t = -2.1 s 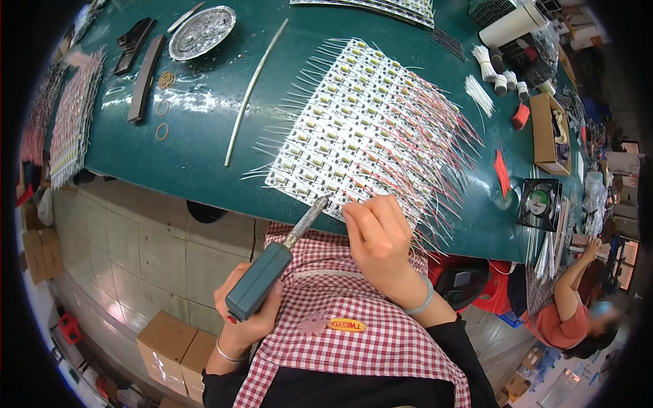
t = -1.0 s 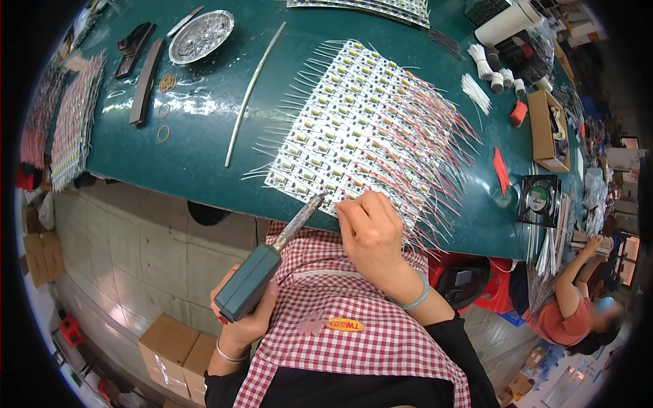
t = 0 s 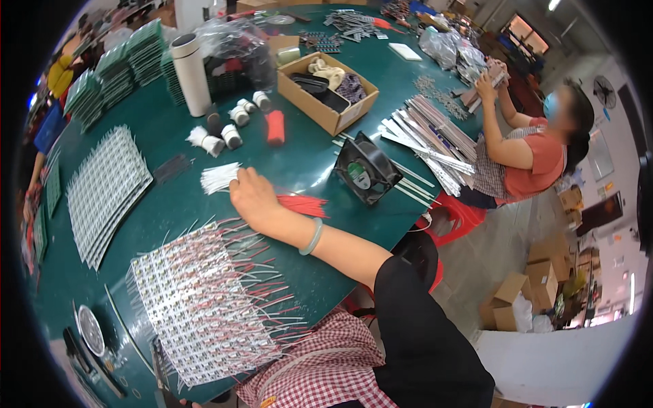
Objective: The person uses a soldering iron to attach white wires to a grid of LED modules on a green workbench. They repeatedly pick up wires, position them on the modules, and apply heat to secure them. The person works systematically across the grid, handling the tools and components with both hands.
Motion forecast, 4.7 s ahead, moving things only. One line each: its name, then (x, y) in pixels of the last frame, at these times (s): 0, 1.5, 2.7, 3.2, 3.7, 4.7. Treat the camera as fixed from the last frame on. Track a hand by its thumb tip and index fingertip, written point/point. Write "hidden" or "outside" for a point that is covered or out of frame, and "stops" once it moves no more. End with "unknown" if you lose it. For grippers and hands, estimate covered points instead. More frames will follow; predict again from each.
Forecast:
dark green soldering gun: (166, 393) (169, 390) (172, 390) (171, 392) (149, 370) (155, 320)
small bunch of white wires: hidden hidden (218, 175) (206, 180) (194, 202) (172, 248)
left hand: outside/(197, 405) (191, 387)/(188, 389) (188, 388)/(176, 385) (186, 386)/(172, 384) (170, 369)/(143, 361) (167, 322)/(158, 320)
right hand: (239, 196)/(239, 189) (225, 181)/(222, 178) (230, 175)/(224, 175) (225, 193)/(221, 196) (225, 198)/(216, 199) (189, 255)/(171, 247)

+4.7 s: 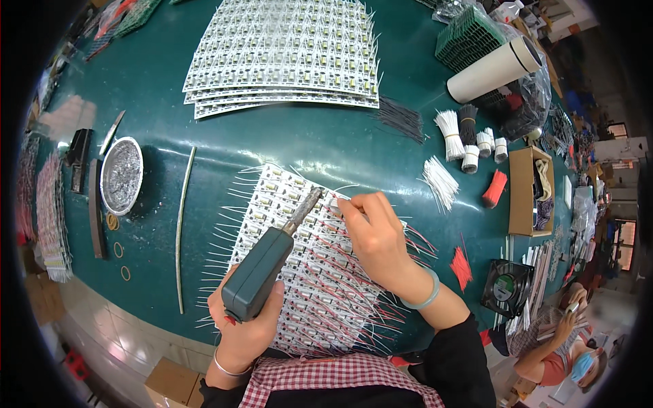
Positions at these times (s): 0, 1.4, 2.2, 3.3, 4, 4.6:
dark green soldering gun: (260, 267) (262, 269) (252, 281) (265, 280) (251, 286) (248, 292)
small bunch of white wires: (340, 199) (337, 197) (331, 211) (328, 211) (328, 211) (331, 231)
left hand: (278, 285)/(266, 272) (280, 284)/(269, 271) (271, 295)/(260, 279) (275, 292)/(266, 285) (270, 300)/(258, 284) (266, 306)/(253, 288)
right hand: (352, 223)/(344, 200) (352, 226)/(345, 200) (345, 231)/(337, 215) (345, 232)/(335, 212) (343, 232)/(335, 214) (351, 251)/(340, 234)

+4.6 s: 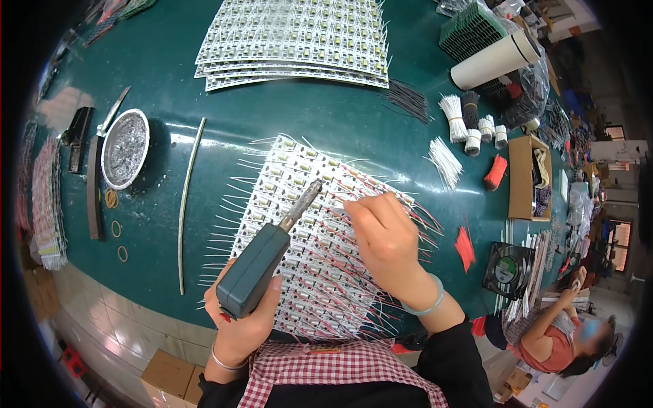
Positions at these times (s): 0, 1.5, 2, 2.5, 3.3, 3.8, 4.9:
dark green soldering gun: (255, 266) (256, 270) (250, 270) (247, 278) (257, 279) (246, 285) (247, 293)
small bunch of white wires: (342, 203) (333, 198) (365, 225) (330, 217) (333, 215) (333, 215) (321, 225)
left hand: (275, 281)/(261, 262) (273, 282)/(264, 271) (270, 284)/(256, 268) (267, 292)/(253, 276) (271, 291)/(262, 282) (265, 297)/(253, 281) (262, 307)/(253, 292)
right hand: (361, 223)/(351, 205) (347, 219)/(340, 200) (381, 239)/(375, 226) (343, 229)/(337, 219) (346, 236)/(340, 219) (347, 236)/(340, 219) (335, 244)/(327, 229)

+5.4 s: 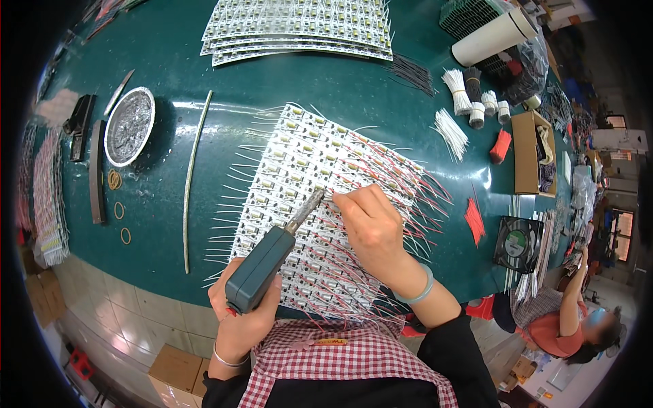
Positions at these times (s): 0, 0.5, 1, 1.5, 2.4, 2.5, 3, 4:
dark green soldering gun: (263, 265) (253, 269) (249, 271) (246, 278) (259, 278) (252, 281) (255, 279) (140, 267)
small bunch of white wires: (333, 194) (333, 193) (349, 201) (331, 210) stops
left hand: (275, 277)/(267, 267) (271, 281)/(261, 268) (267, 283)/(256, 269) (265, 289)/(254, 275) (269, 289)/(261, 280) (267, 291)/(258, 280) (268, 289)/(260, 279) (177, 280)/(148, 252)
right hand: (347, 213)/(339, 198) (347, 213)/(340, 199) (364, 220)/(357, 206) (349, 227)/(339, 216) stops

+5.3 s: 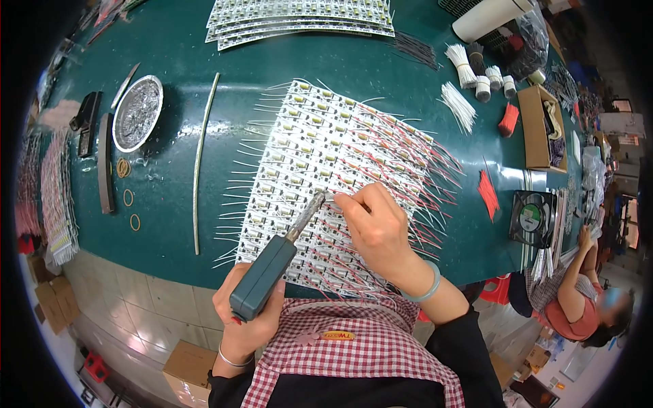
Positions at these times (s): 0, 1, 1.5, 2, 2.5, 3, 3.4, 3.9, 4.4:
dark green soldering gun: (265, 273) (249, 280) (245, 281) (252, 287) (261, 286) (250, 289) (247, 292) (252, 297) (257, 297)
small bunch of white wires: (334, 196) (333, 196) (367, 215) (329, 209) (328, 208) (329, 207) (327, 225) stops
left hand: (277, 283)/(270, 275) (269, 289)/(261, 276) (266, 290)/(254, 277) (269, 297)/(260, 286) (272, 293)/(264, 286) (268, 299)/(261, 286) (265, 302)/(256, 289) (267, 306)/(259, 294) (269, 302)/(260, 297)
right hand: (350, 212)/(341, 199) (349, 212)/(341, 200) (383, 232)/(375, 221) (344, 226)/(338, 212) (343, 226)/(338, 211) (343, 226)/(338, 211) (346, 238)/(336, 228) (340, 236)/(330, 228) (338, 239)/(332, 228)

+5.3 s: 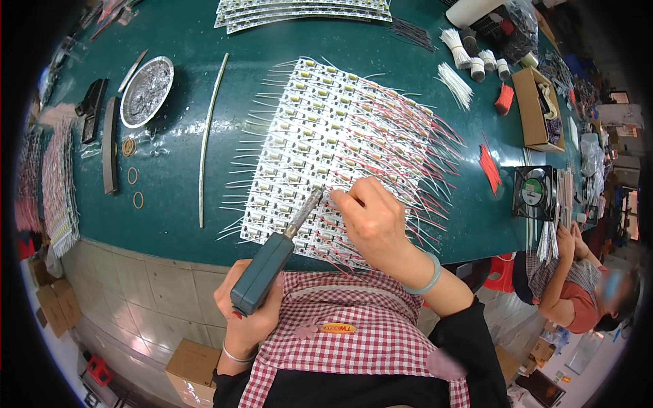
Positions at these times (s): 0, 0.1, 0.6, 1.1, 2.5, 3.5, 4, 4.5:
dark green soldering gun: (264, 269) (264, 269) (93, 301) (157, 252) (258, 280) (224, 236) (253, 182) (268, 165)
small bunch of white wires: (331, 191) (330, 191) (327, 191) (335, 192) (327, 205) hidden hidden hidden
left hand: (276, 277)/(269, 269) (276, 277)/(268, 270) (114, 277)/(106, 266) (192, 260)/(170, 242) (272, 292)/(262, 280) (261, 256)/(234, 222) (295, 210)/(263, 171) (310, 193)/(277, 157)
right hand: (345, 207)/(338, 195) (344, 208)/(337, 195) (342, 207)/(333, 197) (348, 210)/(344, 201) (337, 214)/(337, 211) (326, 255)/(327, 226) (450, 151)/(454, 134) (450, 91)/(450, 92)

